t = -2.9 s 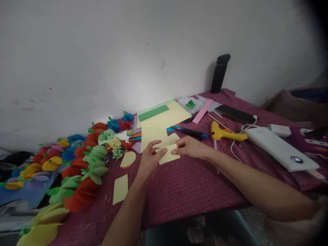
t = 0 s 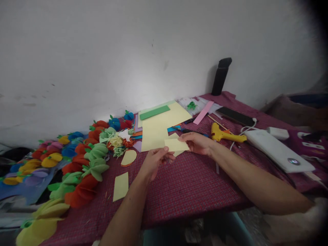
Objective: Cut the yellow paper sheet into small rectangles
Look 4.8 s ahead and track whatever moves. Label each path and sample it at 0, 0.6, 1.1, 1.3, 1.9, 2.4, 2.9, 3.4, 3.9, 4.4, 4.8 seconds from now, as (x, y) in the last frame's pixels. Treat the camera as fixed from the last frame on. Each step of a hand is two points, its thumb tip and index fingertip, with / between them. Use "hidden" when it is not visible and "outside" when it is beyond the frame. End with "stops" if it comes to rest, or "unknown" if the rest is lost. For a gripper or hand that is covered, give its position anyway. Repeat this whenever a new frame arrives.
small yellow paper rectangle: (176, 145) (175, 150) (174, 161) (174, 154) (171, 157) (174, 163) (176, 158) (175, 160) (174, 159) (179, 152) (173, 158)
left hand: (167, 148)/(174, 154) (168, 147)/(173, 144) (171, 151)/(173, 155) (164, 146)/(165, 152) (169, 151)/(170, 154) (175, 153)/(175, 158) (168, 147)/(170, 149) (173, 153)/(173, 157) (172, 151)/(172, 156) (162, 147)/(162, 152) (173, 152)/(173, 157)
right hand: (179, 141)/(179, 141) (178, 143)/(179, 144) (174, 151)/(178, 153) (177, 147)/(179, 148) (178, 143)/(179, 145) (174, 154)/(176, 155) (178, 148)/(180, 149) (174, 150)/(175, 152) (175, 148)/(178, 151) (179, 142)/(183, 146) (179, 145)/(182, 148)

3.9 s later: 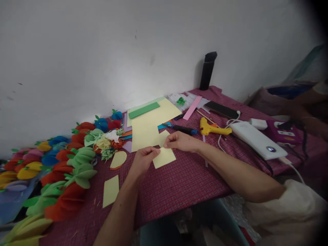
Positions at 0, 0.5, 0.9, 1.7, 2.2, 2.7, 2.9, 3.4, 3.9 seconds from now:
small yellow paper rectangle: (164, 158) (169, 150) (163, 157) (167, 155) (161, 158) (168, 148) (165, 153) (162, 157) (159, 153)
left hand: (162, 150)/(162, 155) (152, 146)/(152, 152) (163, 151)/(163, 156) (159, 150)/(159, 156) (162, 151)/(162, 155) (155, 147)/(156, 152) (159, 145)/(162, 146) (161, 148)/(162, 151) (157, 146)/(158, 149)
right hand: (165, 147)/(168, 149) (169, 140)/(172, 143) (169, 143)/(172, 145) (168, 144)/(171, 147) (168, 142)/(171, 145) (167, 139)/(170, 142) (164, 143)/(168, 145) (162, 147)/(165, 149) (164, 149)/(166, 153)

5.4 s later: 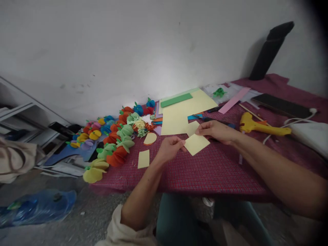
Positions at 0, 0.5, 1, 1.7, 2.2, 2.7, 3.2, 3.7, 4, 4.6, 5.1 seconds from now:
small yellow paper rectangle: (196, 144) (181, 166) (156, 166) (171, 166) (158, 156) (144, 159) (143, 162) (144, 157) stops
left hand: (185, 142)/(185, 148) (175, 159)/(175, 168) (152, 162)/(153, 170) (166, 161)/(167, 168) (137, 166)/(140, 167) (145, 174)/(144, 160) (147, 178)/(145, 163) (143, 174)/(142, 160) (186, 156)/(188, 143) (183, 125)/(175, 118) (189, 130)/(190, 133)
right hand: (196, 134)/(198, 135) (183, 147)/(185, 151) (153, 157)/(154, 157) (170, 149)/(170, 152) (153, 146)/(154, 147) (140, 152)/(140, 152) (147, 160)/(142, 162) (158, 142)/(153, 140) (204, 121)/(199, 118) (199, 121)/(197, 119) (203, 126)/(200, 131)

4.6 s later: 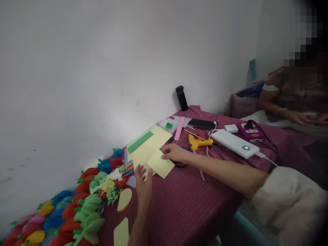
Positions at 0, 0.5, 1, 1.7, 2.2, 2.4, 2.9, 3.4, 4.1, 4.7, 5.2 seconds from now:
small yellow paper rectangle: (161, 164) (161, 171) (164, 176) (164, 177) (166, 179) (166, 182) (164, 181) (165, 180) (165, 183) (168, 188) (164, 173)
left hand: (150, 170)/(142, 164) (156, 173)/(158, 175) (155, 177)/(158, 173) (160, 174)/(161, 177) (161, 174)/(162, 175) (162, 174)/(164, 177) (161, 174)/(163, 177) (159, 172)/(164, 177) (158, 172)/(165, 179) (163, 175)/(167, 182) (160, 174)/(165, 178)
right hand: (162, 159)/(161, 157) (164, 165)/(164, 169) (164, 168)/(161, 164) (163, 170)/(165, 173) (163, 173)/(167, 175) (164, 175)/(168, 177) (164, 174)/(171, 176) (164, 173)/(172, 175) (164, 172)/(167, 174) (165, 175)/(168, 178) (164, 163)/(167, 166)

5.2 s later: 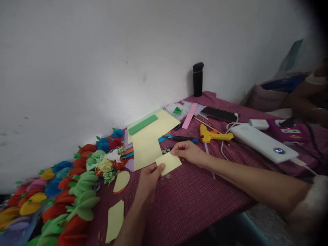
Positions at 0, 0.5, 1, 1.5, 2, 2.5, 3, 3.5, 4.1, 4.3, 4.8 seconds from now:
small yellow paper rectangle: (169, 163) (165, 160) (164, 166) (165, 167) (165, 168) (164, 168) (172, 174) (168, 172) (172, 172) (173, 178) (170, 177)
left hand: (165, 165)/(169, 168) (163, 163)/(166, 165) (164, 161)/(166, 157) (162, 161)/(165, 158) (161, 161)/(166, 159) (159, 162)/(162, 161) (167, 165)/(170, 164) (163, 164)/(166, 164) (156, 161)/(160, 160) (171, 168)/(174, 173) (167, 167)/(171, 173)
right hand: (171, 153)/(174, 156) (169, 161)/(171, 165) (168, 167)/(170, 170) (168, 168)/(172, 172) (168, 170)/(170, 173) (168, 167)/(171, 172) (169, 163)/(171, 165) (169, 160)/(170, 159) (171, 159)/(173, 162) (170, 167)/(171, 169) (169, 164)/(170, 165)

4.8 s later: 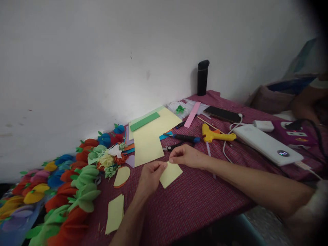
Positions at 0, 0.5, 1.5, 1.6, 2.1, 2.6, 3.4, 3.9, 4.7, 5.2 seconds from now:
small yellow paper rectangle: (171, 174) (175, 168) (176, 171) (175, 168) (175, 171) (175, 172) (176, 172) (177, 173) (140, 212) (110, 219)
left hand: (168, 164)/(171, 170) (160, 159)/(159, 153) (171, 163)/(172, 169) (168, 162)/(168, 168) (170, 162)/(172, 167) (170, 162)/(171, 168) (169, 164)/(170, 169) (173, 167)/(174, 173) (135, 213)/(142, 219) outside/(90, 230)
right hand: (170, 161)/(171, 162) (175, 156)/(175, 158) (175, 158)/(175, 160) (176, 155)/(176, 158) (175, 157)/(175, 160) (174, 159)/(173, 161) (174, 160)/(173, 163) (174, 163)/(173, 165) (139, 202)/(144, 201) (109, 208)/(112, 201)

